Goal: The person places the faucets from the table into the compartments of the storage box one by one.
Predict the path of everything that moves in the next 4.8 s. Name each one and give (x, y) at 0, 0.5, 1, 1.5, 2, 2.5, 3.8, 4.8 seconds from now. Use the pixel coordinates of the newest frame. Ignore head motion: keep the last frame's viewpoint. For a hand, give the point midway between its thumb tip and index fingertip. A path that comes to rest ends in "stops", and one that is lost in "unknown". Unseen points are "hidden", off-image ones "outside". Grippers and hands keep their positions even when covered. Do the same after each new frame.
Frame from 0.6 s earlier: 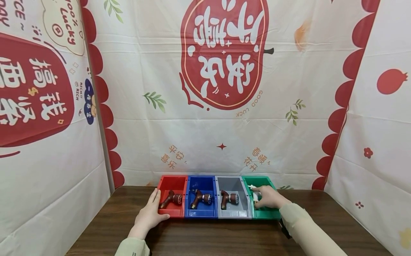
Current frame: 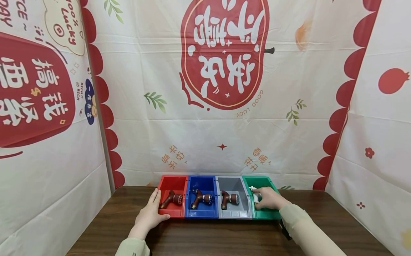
right hand: (261, 199) (260, 199) (260, 200) (260, 201) (260, 201) (260, 202) (260, 201) (261, 189)

